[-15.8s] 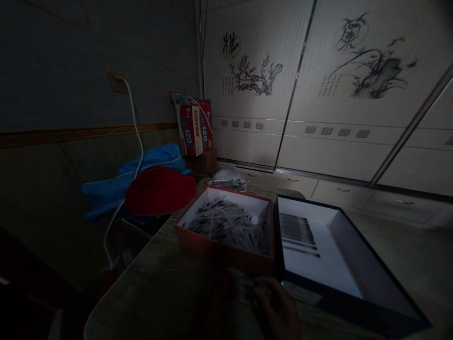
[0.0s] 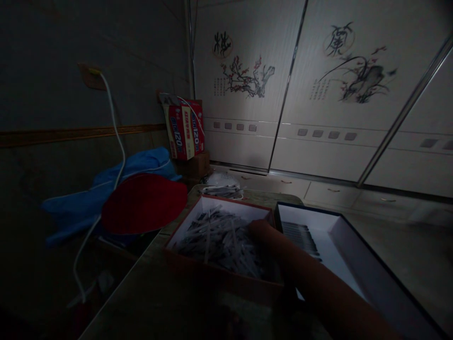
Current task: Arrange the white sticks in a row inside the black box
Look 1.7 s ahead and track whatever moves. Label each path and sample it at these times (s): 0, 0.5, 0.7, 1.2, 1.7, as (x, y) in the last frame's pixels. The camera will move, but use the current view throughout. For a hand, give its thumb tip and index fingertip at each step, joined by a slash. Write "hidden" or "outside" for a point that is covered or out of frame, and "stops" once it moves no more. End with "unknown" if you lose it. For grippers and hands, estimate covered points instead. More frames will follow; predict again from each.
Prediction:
white stick with dark tip: hidden hidden (250, 218) (262, 324) (257, 332)
right hand: (248, 235)/(248, 229) (246, 234)/(245, 227) (249, 226)/(250, 220) outside outside/(271, 338)

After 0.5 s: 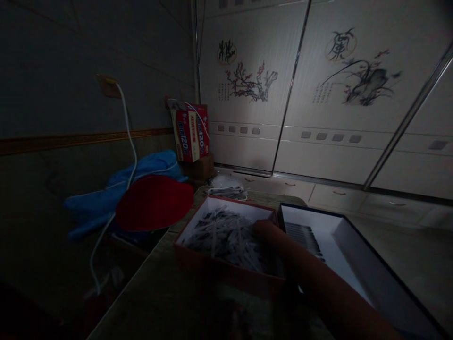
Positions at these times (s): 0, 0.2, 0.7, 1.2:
white stick with dark tip: hidden (254, 216) (265, 313) (260, 320)
right hand: (250, 233)/(249, 226) (253, 224)/(253, 219) (287, 328)/(280, 329) (278, 331)/(273, 327)

